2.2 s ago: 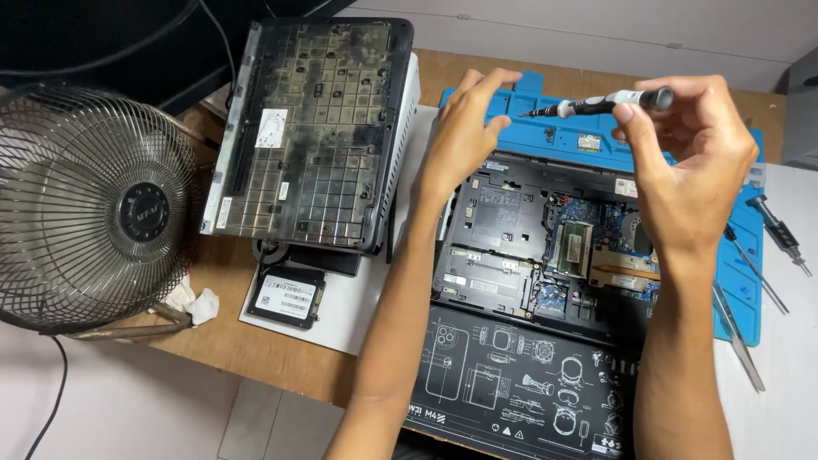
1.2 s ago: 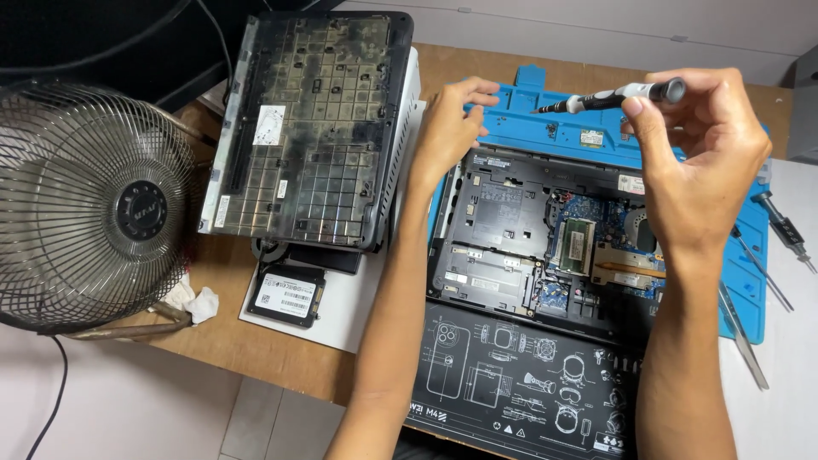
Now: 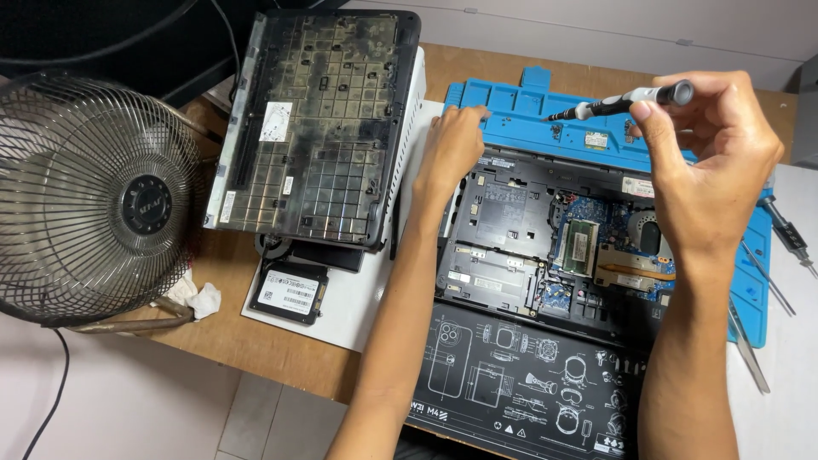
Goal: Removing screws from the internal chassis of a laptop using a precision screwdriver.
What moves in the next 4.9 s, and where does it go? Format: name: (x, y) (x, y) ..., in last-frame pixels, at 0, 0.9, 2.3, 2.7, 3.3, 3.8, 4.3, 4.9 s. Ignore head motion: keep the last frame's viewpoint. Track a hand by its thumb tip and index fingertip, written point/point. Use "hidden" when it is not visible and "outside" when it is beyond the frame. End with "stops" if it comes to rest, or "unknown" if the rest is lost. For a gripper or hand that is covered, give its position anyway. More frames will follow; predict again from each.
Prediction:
black and silver precision screwdriver: (617, 103) (611, 107) (602, 115) (598, 116) (596, 118) (593, 121) (591, 127) (592, 131)
right hand: (640, 93)/(669, 103) (635, 97)/(661, 101) (621, 106)/(646, 106) (618, 108)/(643, 108) (615, 111)/(641, 110) (613, 113)/(639, 112) (606, 119)/(632, 116) (607, 122)/(631, 121)

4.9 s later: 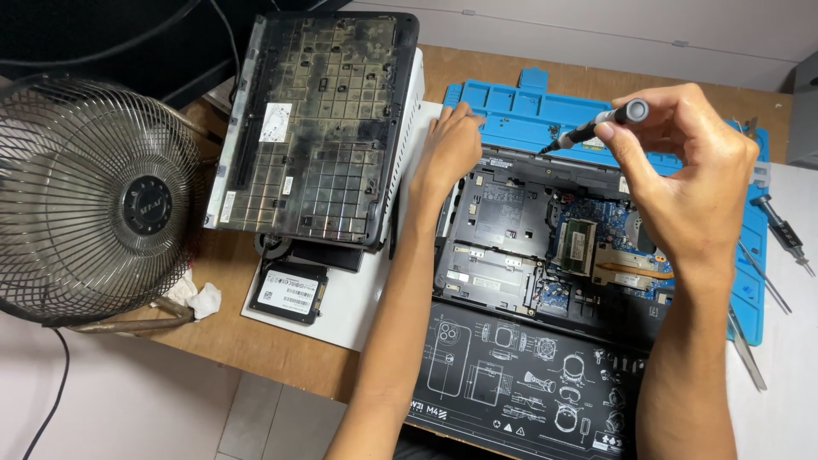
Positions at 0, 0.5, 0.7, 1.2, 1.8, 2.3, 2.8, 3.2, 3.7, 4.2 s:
black and silver precision screwdriver: (588, 130) (587, 132) (588, 131) (559, 142) (537, 152) (475, 207) (479, 197) (476, 211) (476, 234) (480, 215)
right hand: (602, 122)/(626, 121) (599, 122)/(623, 121) (602, 123)/(622, 120) (566, 137)/(583, 132) (543, 149)/(559, 144) (474, 221)/(488, 205) (477, 206)/(492, 195) (478, 224)/(477, 202) (483, 242)/(468, 230) (484, 224)/(479, 209)

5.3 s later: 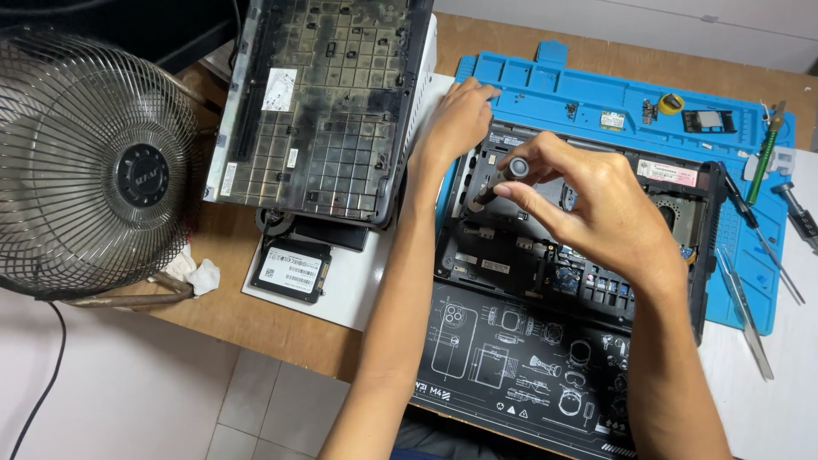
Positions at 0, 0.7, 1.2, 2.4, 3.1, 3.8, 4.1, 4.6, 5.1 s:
black and silver precision screwdriver: (500, 181) (498, 189) (491, 204) (474, 194) (487, 194) (481, 189) stops
right hand: (500, 195)/(518, 178) (502, 200)/(503, 179) (501, 214)/(493, 197) (450, 220)/(472, 193) (474, 216)/(459, 195) (479, 200)/(474, 185) (474, 212)/(476, 176) (474, 202)/(477, 179) (472, 201)/(473, 183)

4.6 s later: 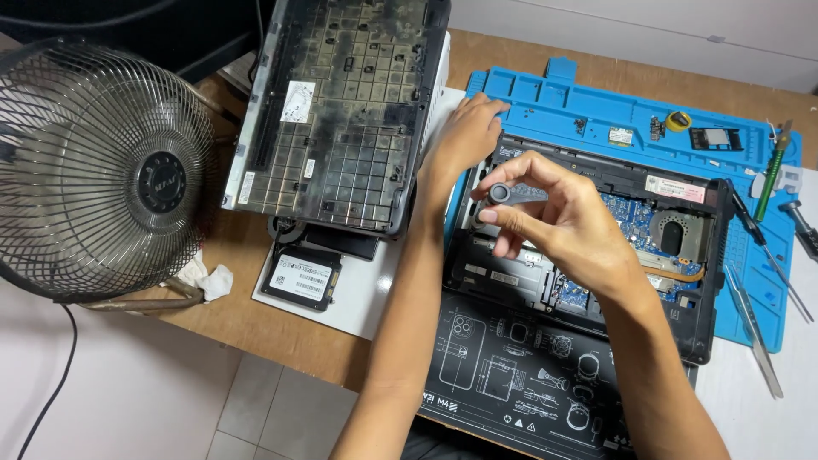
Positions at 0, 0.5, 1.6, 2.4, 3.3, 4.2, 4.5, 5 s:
right hand: (486, 214)/(489, 191) (484, 213)/(485, 196) (477, 218)/(475, 189) (481, 212)/(476, 190) (476, 220)/(476, 207) (482, 207)/(476, 191) (478, 216)/(476, 192) (480, 213)/(471, 197)

